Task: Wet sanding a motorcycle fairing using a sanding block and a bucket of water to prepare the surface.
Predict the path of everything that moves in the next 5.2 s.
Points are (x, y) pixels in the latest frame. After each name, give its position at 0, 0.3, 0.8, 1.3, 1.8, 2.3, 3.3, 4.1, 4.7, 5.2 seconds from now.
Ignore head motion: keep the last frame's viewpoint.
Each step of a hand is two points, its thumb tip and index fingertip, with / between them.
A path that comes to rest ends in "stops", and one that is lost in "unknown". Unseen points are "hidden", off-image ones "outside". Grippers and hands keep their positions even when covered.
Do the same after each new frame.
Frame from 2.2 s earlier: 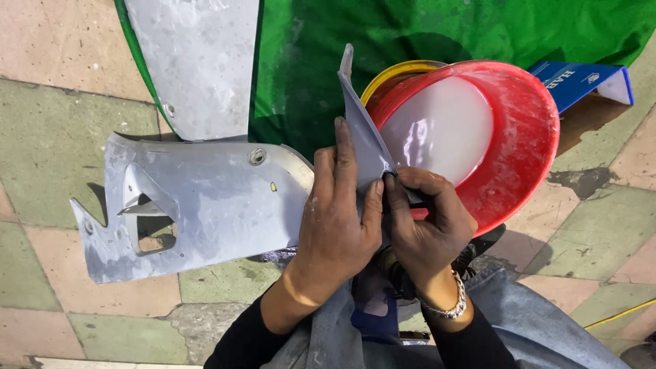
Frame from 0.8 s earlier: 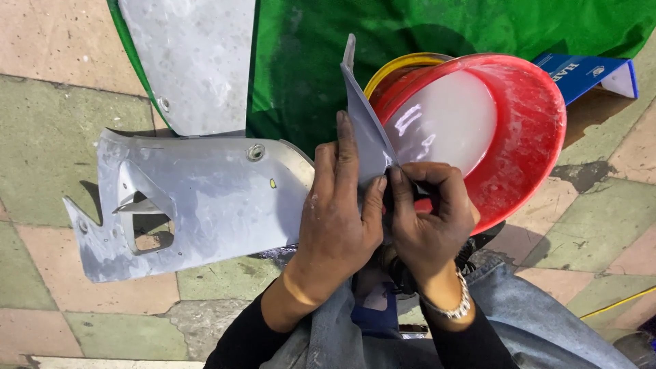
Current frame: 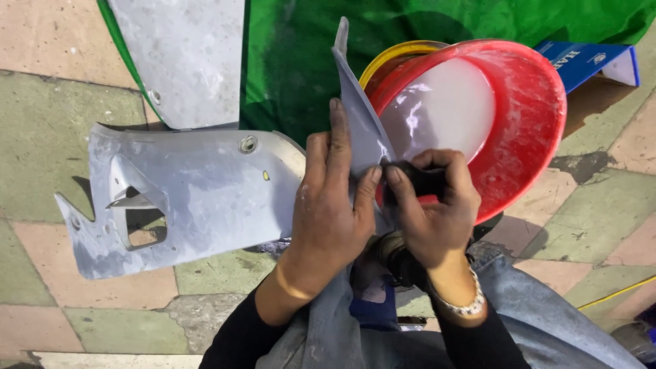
grey motorcycle fairing panel: (233, 192) (226, 221) (223, 227) (238, 233) (246, 217) (241, 205) (240, 194) (240, 201) stops
black sanding block: (418, 180) (461, 217) (473, 151) (488, 158) (444, 197) (434, 192) (437, 191) (436, 201) (433, 197) (430, 177)
left hand: (376, 166)/(336, 106) (376, 178)/(333, 114) (382, 160)/(336, 88) (399, 181)/(349, 101) (393, 178)/(354, 113) (389, 172)/(346, 109) (391, 167)/(346, 102) (386, 170)/(347, 108) (386, 169)/(348, 105) (373, 162)/(349, 104)
right hand: (393, 170)/(418, 165) (430, 222)/(447, 209) (465, 160)/(469, 138) (462, 156)/(472, 136) (414, 194)/(423, 185) (410, 179)/(422, 177) (413, 174)/(424, 177) (409, 186)/(421, 187) (409, 176)/(418, 183) (406, 158)/(419, 164)

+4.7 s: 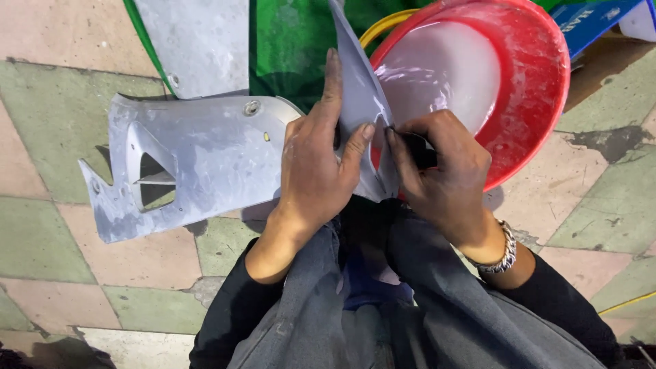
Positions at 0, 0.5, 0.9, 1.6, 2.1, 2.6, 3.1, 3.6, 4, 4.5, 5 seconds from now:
grey motorcycle fairing panel: (236, 155) (235, 155) (236, 158) (238, 168) (236, 171) (231, 172) (229, 172) (235, 174) (238, 174) (234, 175) (224, 189)
black sanding block: (417, 149) (414, 129) (408, 110) (411, 139) (417, 114) (442, 89) (455, 92) (433, 26) (449, 94) (398, 119) (401, 129)
left hand: (371, 124)/(329, 60) (359, 118)/(331, 59) (358, 120)/(331, 58) (384, 171)/(355, 101) (384, 171)/(353, 101) (383, 171)/(350, 100) (382, 171)/(350, 100) (384, 174)/(351, 103) (389, 174)/(352, 102) (384, 175)/(350, 99) (353, 194)/(318, 146)
right hand: (394, 129)/(403, 136) (389, 111)/(402, 117) (381, 95)/(397, 99) (391, 122)/(402, 125) (385, 99)/(397, 107) (412, 76)/(426, 87) (434, 88)/(442, 83) (397, 2)/(426, 12) (442, 91)/(442, 87) (380, 108)/(400, 106) (380, 118)/(391, 112)

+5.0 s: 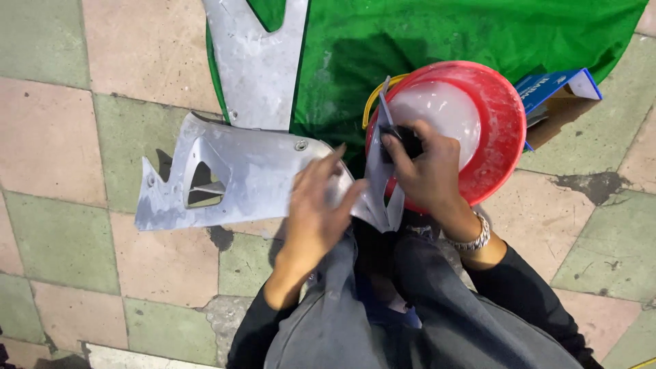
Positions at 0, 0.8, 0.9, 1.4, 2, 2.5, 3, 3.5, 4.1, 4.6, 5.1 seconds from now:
grey motorcycle fairing panel: (273, 178) (317, 104) (324, 100) (344, 107) (386, 138) (477, 86) (458, 56) (495, 69) (530, 74) (524, 91) (530, 88)
black sanding block: (403, 142) (501, 139) (503, 137) (500, 125) (541, 165) (583, 170) (519, 187) (491, 187) (459, 186) (447, 177) (433, 166)
left hand: (367, 186)/(345, 146) (424, 170)/(401, 142) (433, 162)/(402, 135) (429, 177)/(371, 144) (417, 198)/(400, 212) (503, 203)/(499, 173) (462, 206)/(469, 170) (478, 219)/(494, 186) (443, 189)/(485, 171) (426, 197)/(445, 182) (415, 178)/(436, 166)
right hand: (388, 134)/(396, 130) (484, 127)/(495, 125) (485, 123)/(494, 124) (486, 116)/(504, 109) (534, 154)/(537, 163) (586, 152)/(581, 155) (504, 174)/(515, 179) (475, 219)/(495, 195) (480, 219)/(485, 199) (466, 226)/(478, 203) (474, 228)/(536, 179)

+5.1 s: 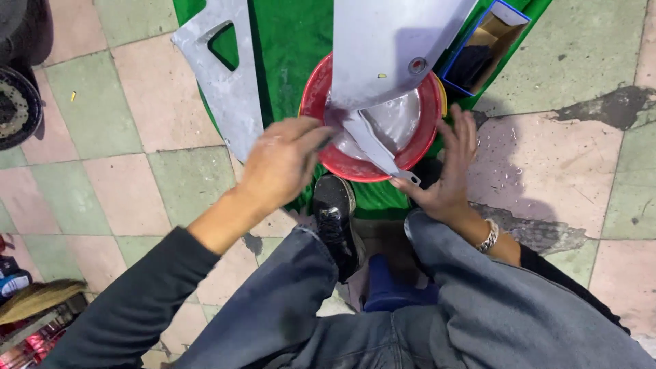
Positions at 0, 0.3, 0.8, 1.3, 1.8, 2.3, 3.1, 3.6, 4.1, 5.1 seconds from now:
grey motorcycle fairing panel: (384, 43) (382, 47) (380, 50) (385, 34) (385, 48) (393, 54) (391, 51) (389, 51) (388, 45) (362, 43)
black sanding block: (330, 135) (398, 107) (354, 141) (356, 139) (358, 136) (360, 134) (364, 144) (350, 120) (365, 126) hidden
left hand: (317, 149)/(334, 134) (404, 132)/(403, 132) (355, 157)/(350, 134) (425, 161)/(378, 148) (413, 150)/(365, 145) (416, 150)/(358, 134) (426, 168)/(369, 148) (412, 145)/(348, 124) (407, 150)/(366, 122) (389, 131)/(393, 120)
right hand: (387, 179)/(434, 120) (398, 182)/(425, 167) (407, 178)/(415, 172) (410, 173)/(419, 170) (415, 179)/(415, 194) (421, 183)/(423, 203) (418, 176)/(421, 196) (413, 175)/(420, 193) (413, 170)/(418, 189) (413, 164)/(427, 172)

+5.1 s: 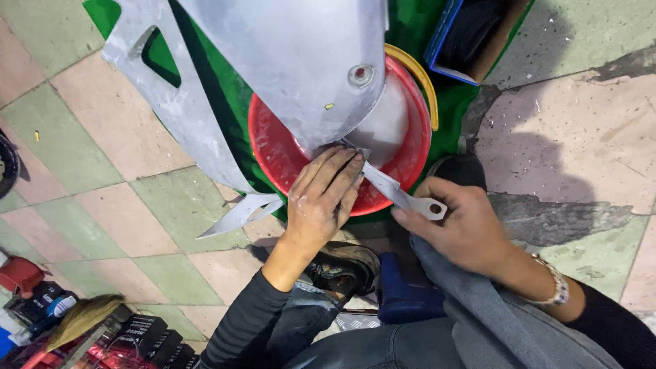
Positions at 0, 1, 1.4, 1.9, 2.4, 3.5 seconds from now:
grey motorcycle fairing panel: (305, 56) (293, 58) stops
black sanding block: hidden (376, 181) (390, 188) (399, 195) (386, 180) (392, 190)
left hand: (360, 175)/(363, 161) (375, 189)/(380, 170) (386, 198)/(396, 175) (398, 196)/(408, 179) (384, 184)/(394, 170) (387, 182)/(398, 172)
right hand: (398, 211)/(418, 214) (392, 194)/(417, 189) stops

